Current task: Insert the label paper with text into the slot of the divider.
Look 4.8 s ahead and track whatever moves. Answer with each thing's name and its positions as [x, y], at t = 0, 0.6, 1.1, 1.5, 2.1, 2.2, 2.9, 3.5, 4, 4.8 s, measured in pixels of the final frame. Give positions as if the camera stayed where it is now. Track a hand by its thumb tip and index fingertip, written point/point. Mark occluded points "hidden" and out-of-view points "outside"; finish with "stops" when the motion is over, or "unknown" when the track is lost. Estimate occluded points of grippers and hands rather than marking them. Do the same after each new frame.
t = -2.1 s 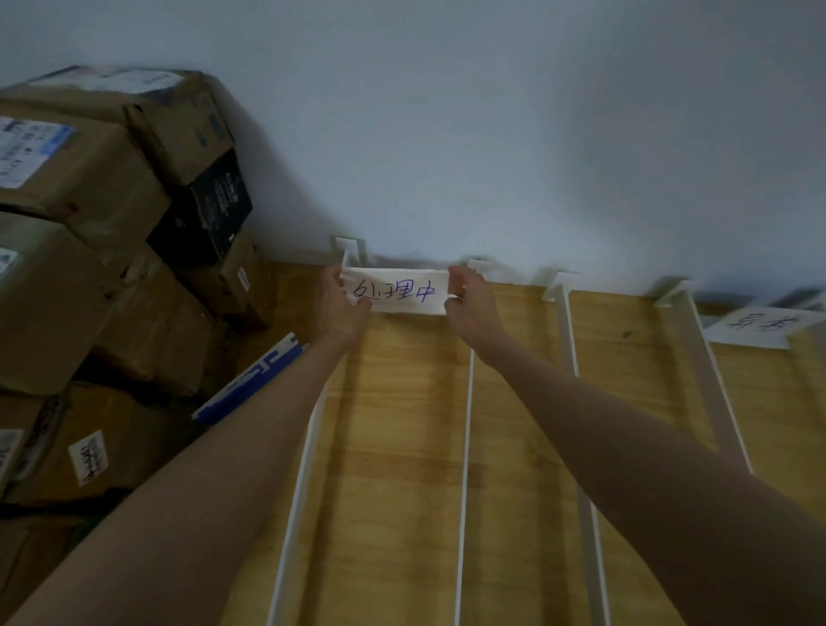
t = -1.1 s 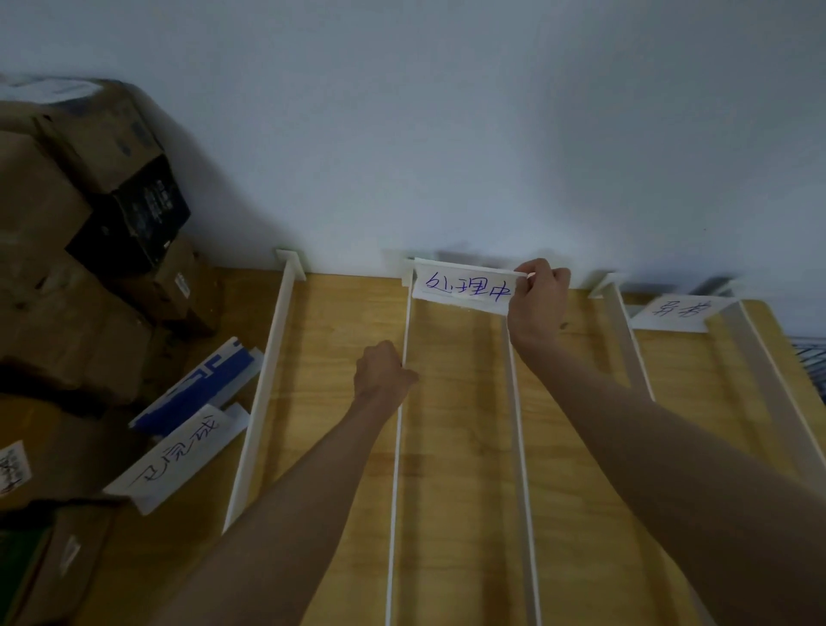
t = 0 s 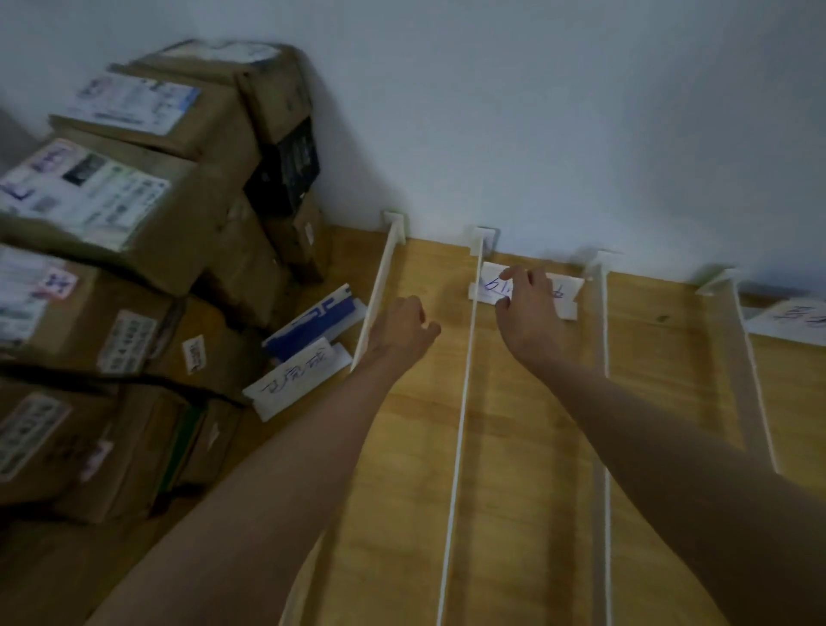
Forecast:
white label card reading 待处理: [314, 323] [314, 323] [316, 321] [318, 299] [377, 249] [380, 248] [438, 259] [428, 255] [415, 264] [412, 271]
left hand: [438, 321]/[422, 318] [283, 391]/[271, 355] [291, 346]/[279, 317] [306, 333]/[298, 319] [326, 275]/[331, 269] [326, 244]/[334, 225] [379, 232]/[383, 230] [379, 260]/[362, 236] [380, 262]/[371, 234] [338, 281]/[340, 251]
right hand: [511, 298]/[506, 274] [351, 355]/[342, 343] [331, 374]/[317, 351] [339, 337]/[333, 335] [379, 286]/[381, 270] [397, 269]/[397, 256] [481, 252]/[482, 234] [469, 247]/[475, 235] [457, 270]/[462, 253] [439, 296]/[466, 261]

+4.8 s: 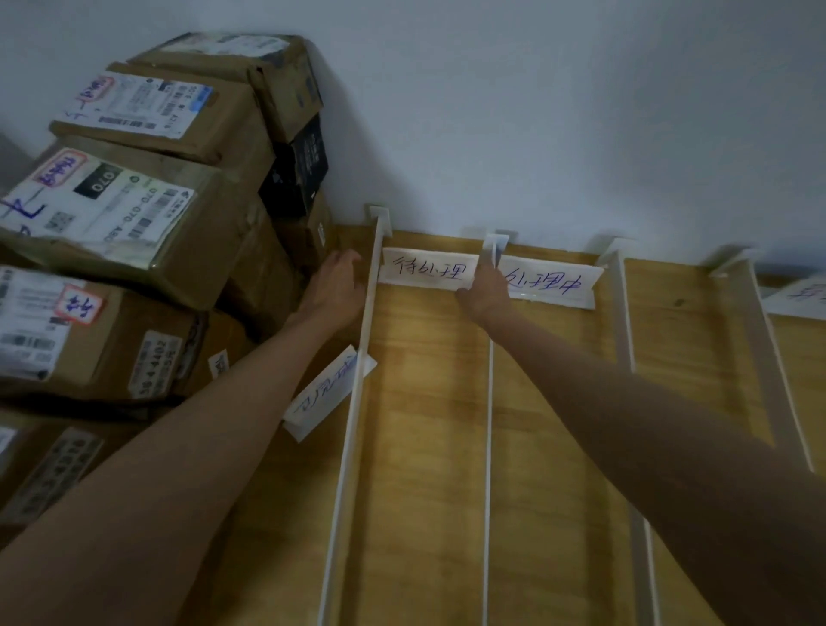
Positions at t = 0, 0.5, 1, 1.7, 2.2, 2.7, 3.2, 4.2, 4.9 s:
white label card reading 已完成: [328, 391] [337, 388] [324, 393] [535, 342] [784, 357] [767, 319] [699, 301] [693, 304] [680, 302]
white label card reading 异常: [800, 298] [800, 298] [800, 298] [800, 298] [800, 298] [800, 298] [800, 298] [815, 297] outside
left hand: [359, 283]/[359, 251] [330, 386]/[320, 368] [323, 386]/[308, 359] [495, 337]/[445, 279] [783, 369]/[719, 327] [754, 329]/[719, 303] [690, 316]/[661, 282] outside/[797, 273] [700, 312]/[654, 282]
right hand: [463, 293]/[488, 256] [416, 362]/[420, 339] [405, 375]/[393, 366] [617, 326]/[605, 321] outside outside [756, 322]/[755, 293] outside [753, 318]/[748, 291]

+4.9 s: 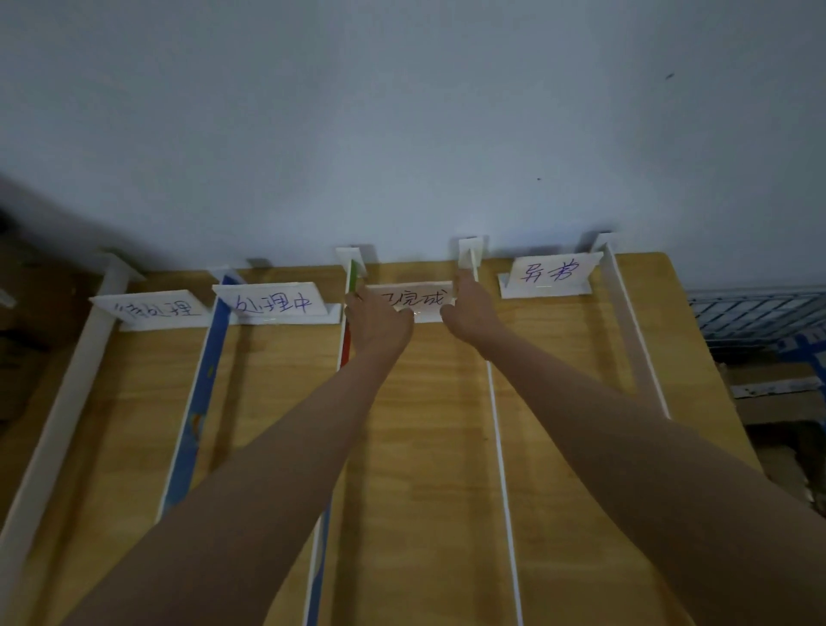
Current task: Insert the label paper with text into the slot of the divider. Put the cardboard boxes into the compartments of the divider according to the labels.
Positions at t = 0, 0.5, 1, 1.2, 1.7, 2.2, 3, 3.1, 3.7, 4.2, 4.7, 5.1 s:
white label card reading 已完成: [410, 301] [420, 279] [412, 279] stops
long white divider strip: [320, 536] [320, 536] [320, 536] [320, 536] [320, 536] [320, 536] [316, 564] [329, 554] [363, 520] [408, 472] stops
left hand: [404, 310]/[363, 287] [404, 301]/[380, 272] [305, 302]/[282, 275] [253, 321]/[216, 282] [255, 323]/[220, 274] [229, 370]/[205, 319] [146, 612]/[151, 577] [141, 609]/[151, 573] [109, 582]/[114, 539] outside unknown
right hand: [452, 307]/[454, 281] [448, 290]/[452, 263] [389, 290]/[388, 256] [326, 313]/[325, 275] [305, 321]/[313, 286] [313, 349]/[316, 314] outside/[303, 581] [295, 624]/[309, 581] [251, 608]/[284, 558] outside unknown

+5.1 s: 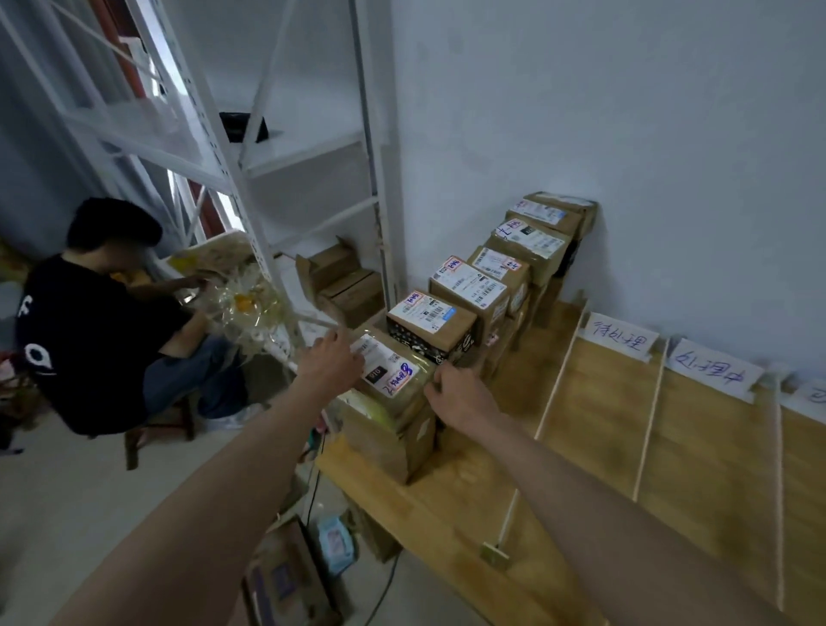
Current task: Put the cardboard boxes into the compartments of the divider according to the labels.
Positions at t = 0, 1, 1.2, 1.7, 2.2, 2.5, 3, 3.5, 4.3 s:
taped cardboard box marked with a blue 8: [382, 377] [341, 410] [378, 439] [556, 492] [628, 442] [643, 399] [631, 358] [602, 362] [596, 351]
left hand: [359, 352]/[344, 337] [309, 384]/[293, 377] [349, 410]/[334, 401] [535, 433]/[511, 414] [605, 414]/[587, 412] [617, 368]/[609, 368] [611, 343]/[606, 344] [584, 356]/[577, 352] [578, 353]/[570, 341]
right hand: [428, 380]/[434, 384] [413, 400]/[411, 401] [459, 431]/[451, 434] [660, 515]/[622, 507] [704, 471]/[681, 475] [692, 408]/[670, 414] [657, 366]/[657, 371] [618, 371]/[622, 377] [615, 368]/[626, 364]

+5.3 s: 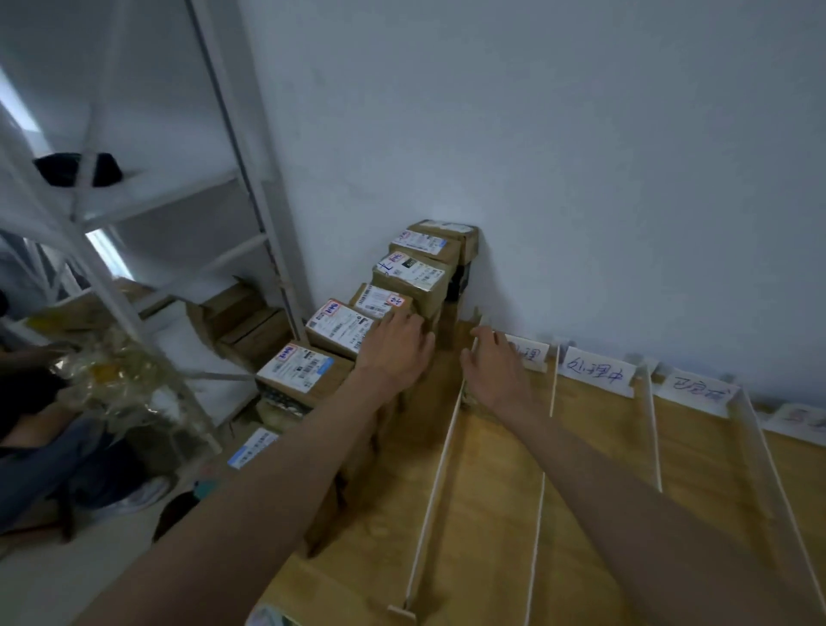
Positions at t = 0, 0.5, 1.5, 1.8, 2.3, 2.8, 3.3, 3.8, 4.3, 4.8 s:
cardboard box with black printed sides: [303, 377] [299, 379] [331, 404] [411, 435] [489, 478] [525, 503] [493, 461] [484, 442] [472, 432] [466, 423]
left hand: [430, 328]/[420, 326] [284, 350]/[273, 355] [322, 391]/[314, 376] [401, 418]/[394, 397] [477, 456]/[465, 434] [515, 493]/[505, 463] [488, 454]/[473, 443] [489, 431]/[467, 435] [466, 429]/[452, 419] [462, 417]/[449, 401]
right hand: [465, 346]/[471, 332] [351, 372]/[363, 364] [377, 402]/[404, 387] [457, 435]/[487, 426] [534, 483]/[560, 472] [546, 472]/[546, 455] [518, 449]/[526, 455] [504, 441]/[501, 444] [489, 424]/[488, 432] [482, 423]/[488, 421]

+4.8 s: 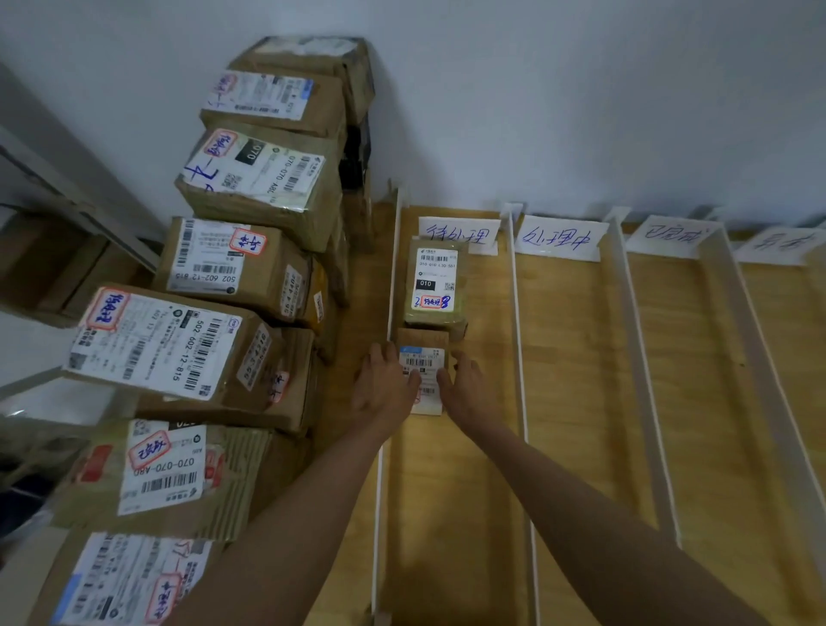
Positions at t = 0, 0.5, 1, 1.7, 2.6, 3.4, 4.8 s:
long taped cardboard box with red marks: [174, 474] [174, 474] [174, 474] [191, 460] [177, 498] [226, 522] outside
left hand: [415, 366]/[393, 344] [421, 392]/[402, 361] [266, 556]/[254, 516] [107, 483]/[87, 470] [84, 540]/[74, 496] [136, 599]/[130, 500] outside/[754, 326]
right hand: [443, 368]/[449, 358] [459, 387]/[466, 363] [315, 513]/[328, 474] [224, 477]/[282, 451] [205, 539]/[274, 494] [260, 570]/[340, 497] outside

